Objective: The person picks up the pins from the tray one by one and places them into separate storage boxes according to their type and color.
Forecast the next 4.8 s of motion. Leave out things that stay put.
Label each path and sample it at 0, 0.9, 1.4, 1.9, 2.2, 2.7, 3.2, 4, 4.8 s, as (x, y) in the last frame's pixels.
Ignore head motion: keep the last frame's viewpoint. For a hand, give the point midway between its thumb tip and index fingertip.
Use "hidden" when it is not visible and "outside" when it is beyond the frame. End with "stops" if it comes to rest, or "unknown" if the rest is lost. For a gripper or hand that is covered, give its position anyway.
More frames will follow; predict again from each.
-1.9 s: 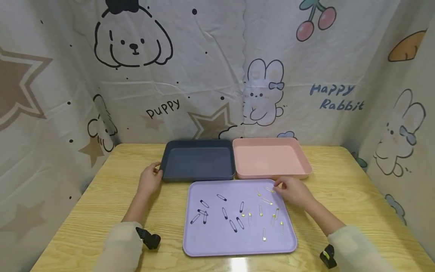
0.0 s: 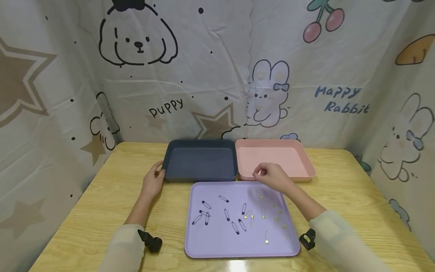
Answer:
gold safety pin: (250, 175) (220, 163) (208, 161) (202, 166) (202, 167) (201, 168) (209, 173) stops
right hand: (253, 174) (224, 165) (213, 163) (206, 168) (207, 169) (206, 170) (211, 165) (225, 164) (254, 181)

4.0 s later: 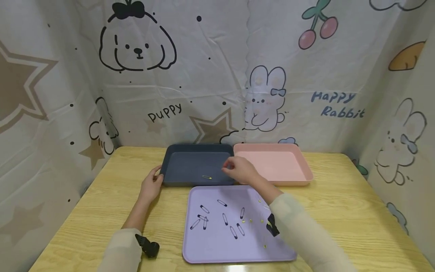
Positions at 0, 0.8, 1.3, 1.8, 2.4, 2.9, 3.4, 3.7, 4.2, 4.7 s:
gold safety pin: (280, 225) (280, 225) (280, 225) (280, 225) (275, 231) (272, 223) (262, 202) (256, 192) (244, 182) (233, 173)
right hand: (223, 168) (252, 185) (269, 207) (280, 226) (280, 229) (277, 221) (267, 201) (260, 191) (249, 183) (239, 175)

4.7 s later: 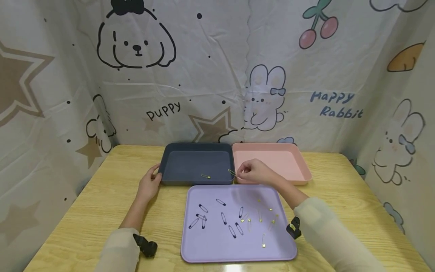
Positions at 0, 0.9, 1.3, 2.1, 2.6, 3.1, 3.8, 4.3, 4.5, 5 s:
gold safety pin: (232, 172) (219, 168) (213, 168) (207, 169) (207, 170) (210, 174) stops
right hand: (238, 175) (224, 170) (218, 170) (212, 170) (212, 171) (214, 166) (227, 167) (241, 177) (246, 181) (260, 191)

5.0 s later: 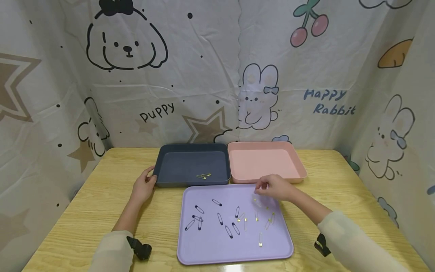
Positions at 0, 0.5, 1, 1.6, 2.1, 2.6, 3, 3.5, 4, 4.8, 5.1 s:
gold safety pin: (272, 217) (272, 217) (272, 217) (269, 217) (265, 208) (256, 197) (248, 188) (238, 180) (229, 172) (218, 165) (214, 163)
right hand: (255, 191) (266, 206) (272, 212) (273, 214) (268, 204) (259, 194) (251, 187) (242, 178) (235, 173) (224, 168) (219, 166)

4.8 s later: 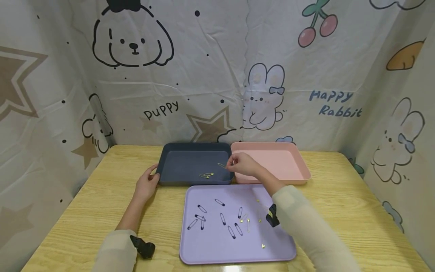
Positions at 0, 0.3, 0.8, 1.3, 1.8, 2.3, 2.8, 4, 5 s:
gold safety pin: (222, 165) (218, 163) (212, 164) (209, 167) stops
right hand: (227, 168) (223, 166) (218, 165) (215, 167) (212, 165) (217, 165) (225, 167) (253, 183) (268, 203)

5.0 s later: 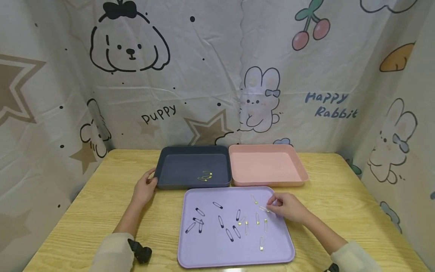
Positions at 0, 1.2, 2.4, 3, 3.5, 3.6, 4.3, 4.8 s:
gold safety pin: (264, 209) (263, 209) (256, 196) (248, 185) (240, 180) (237, 179) (226, 171) (221, 168)
right hand: (266, 205) (267, 208) (260, 195) (253, 187) (245, 181) (242, 179) (231, 173) (225, 169)

